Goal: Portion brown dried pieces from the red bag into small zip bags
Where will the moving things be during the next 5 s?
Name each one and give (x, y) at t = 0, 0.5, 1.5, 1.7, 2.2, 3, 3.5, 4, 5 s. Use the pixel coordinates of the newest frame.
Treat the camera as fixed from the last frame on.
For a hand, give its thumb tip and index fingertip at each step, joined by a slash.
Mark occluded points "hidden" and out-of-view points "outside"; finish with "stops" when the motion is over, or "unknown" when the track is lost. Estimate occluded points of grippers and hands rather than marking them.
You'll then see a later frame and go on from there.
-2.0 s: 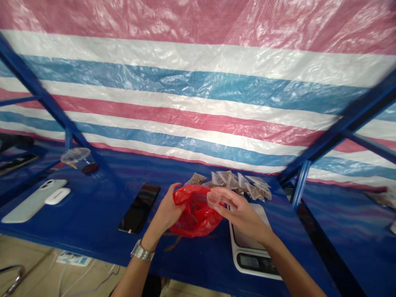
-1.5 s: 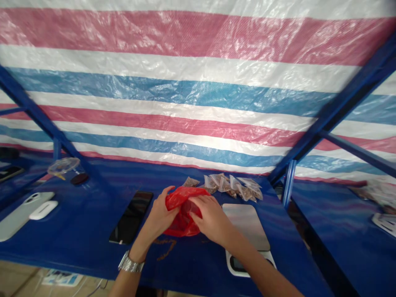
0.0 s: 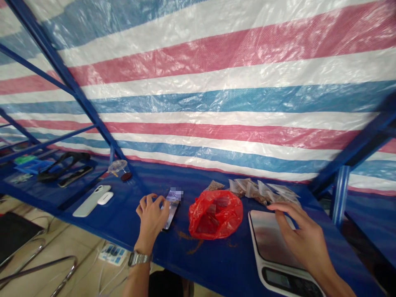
left hand: (166, 202)/(168, 202) (158, 198)/(163, 191) (162, 198)/(162, 190) (172, 203)/(167, 189) (177, 206)/(171, 188) (176, 204)/(169, 187) (177, 204)/(169, 188) (161, 203)/(166, 204) (147, 194)/(151, 190)
right hand: (277, 213)/(269, 210) (278, 213)/(271, 211) (282, 213)/(275, 213) (282, 213)/(276, 213) (284, 213)/(278, 213) (287, 213)/(280, 213) (286, 212)/(279, 213) stops

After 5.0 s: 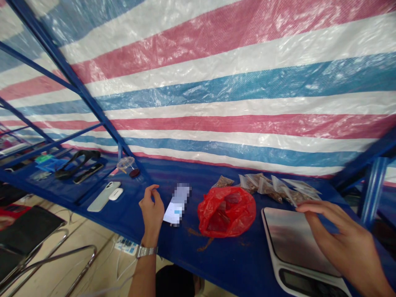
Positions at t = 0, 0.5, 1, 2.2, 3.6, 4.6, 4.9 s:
left hand: (154, 190)/(158, 186) (166, 195)/(163, 181) (174, 209)/(172, 187) (175, 193)/(180, 189) (174, 202)/(175, 188) (173, 202)/(175, 188) (178, 203)/(178, 187)
right hand: (306, 213)/(298, 211) (303, 213)/(295, 212) (304, 213)/(297, 211) (286, 215)/(278, 212) (270, 219)/(261, 212) (274, 219)/(265, 211) (275, 218)/(266, 211)

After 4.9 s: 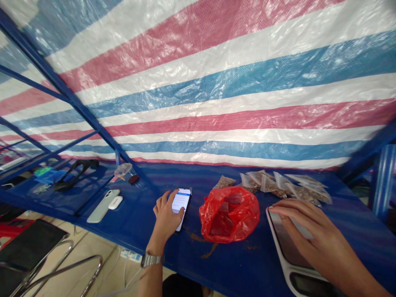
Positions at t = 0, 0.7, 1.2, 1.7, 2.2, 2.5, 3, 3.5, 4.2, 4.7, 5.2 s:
red plastic bag: (230, 214) (231, 204) (230, 215) (230, 219) (225, 217) stops
small clear plastic cup: (235, 200) hidden hidden hidden (220, 198) (270, 195) hidden hidden hidden hidden hidden
small clear zip bag: hidden hidden hidden hidden hidden hidden hidden (274, 179) (278, 210) (278, 210) (280, 206)
left hand: (179, 208)/(178, 191) (228, 224)/(236, 213) (211, 219)/(215, 205) (213, 207)/(222, 207) (223, 200)/(225, 194) (277, 197)/(277, 194) (278, 198)/(261, 196) (285, 189)/(265, 189) (272, 199)/(269, 210) (268, 203)/(269, 211) (274, 204)/(273, 216)
right hand: (280, 218)/(270, 212) (242, 230)/(233, 217) (263, 204)/(254, 206) (305, 184)/(300, 180) (318, 180)/(309, 176) (321, 179)/(310, 175) (325, 179)/(311, 175) (336, 175)/(321, 172) (273, 208)/(269, 208) (269, 208)/(269, 215) (289, 203)/(291, 210)

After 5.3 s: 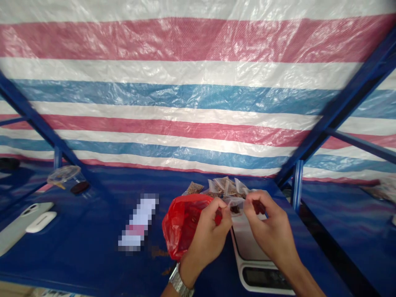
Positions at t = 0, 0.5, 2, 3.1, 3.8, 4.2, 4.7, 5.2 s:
red plastic bag: (186, 224) (186, 224) (186, 224) (186, 224) (186, 224) (200, 240) (199, 231) (201, 231)
small clear zip bag: (235, 206) (206, 204) (202, 203) (184, 184) (183, 189) stops
small clear zip bag: (193, 189) (193, 189) (193, 189) (193, 189) (208, 197) (204, 210) (205, 208) (207, 203)
left hand: (228, 204)/(227, 216) (195, 201)/(195, 206) (197, 210)/(204, 193) (191, 191)/(186, 190) (210, 195)/(207, 202) (186, 220)/(193, 206) (190, 206)/(195, 198) (207, 203)/(210, 206)
right hand: (243, 201)/(243, 204) (214, 200)/(219, 188) (211, 215)/(205, 198) (246, 191)/(239, 189) (216, 211)/(209, 205) (217, 205)/(215, 205) (211, 209)/(213, 212) (208, 210)/(212, 216)

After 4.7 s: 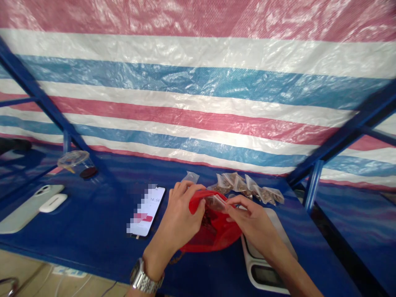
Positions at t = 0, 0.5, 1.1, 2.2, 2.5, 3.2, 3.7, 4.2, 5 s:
small clear zip bag: (216, 202) (219, 198) (211, 194) (217, 202) (214, 204) (185, 181) (193, 181) stops
small clear zip bag: hidden hidden hidden hidden hidden (265, 188) (260, 186) (251, 181) (254, 192)
left hand: (201, 199)/(206, 191) (221, 198)/(223, 202) (209, 193)/(209, 202) (208, 210)/(217, 191) (214, 212)/(218, 192) (192, 187)/(180, 177) (196, 183)/(198, 177) (195, 170)/(197, 164) (253, 195)/(254, 204)
right hand: (223, 204)/(225, 207) (222, 205)/(224, 211) (231, 199)/(230, 193) (219, 210)/(217, 200) (223, 207)/(220, 206) (259, 189)/(252, 181) (267, 189)/(259, 186) (248, 181)/(248, 177) (251, 201)/(251, 188)

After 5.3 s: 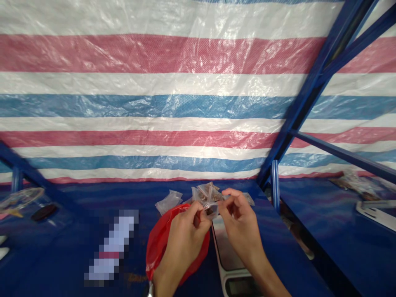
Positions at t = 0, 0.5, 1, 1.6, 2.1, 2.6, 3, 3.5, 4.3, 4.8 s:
red plastic bag: (170, 243) (170, 243) (178, 245) (171, 244) (168, 245) (179, 246) stops
small clear zip bag: (212, 209) (188, 210) (188, 218) (181, 223) (176, 222) (187, 215) (184, 213) (185, 216) (155, 187) (166, 197)
left hand: (205, 214)/(204, 222) (179, 206)/(180, 217) (161, 226)/(169, 218) (150, 217)/(157, 204) (151, 212)/(156, 200) (183, 224)/(186, 209) (182, 220)/(185, 205) (185, 226)/(187, 209) (157, 190)/(157, 183) (166, 200)/(165, 182)
right hand: (216, 201)/(219, 197) (196, 209)/(198, 198) (193, 222)/(193, 213) (182, 224)/(183, 225) (182, 220)/(186, 226) (188, 219)/(188, 217) (194, 212)/(192, 208) (199, 210)/(195, 206) (215, 197)/(211, 193) (240, 190)/(235, 187)

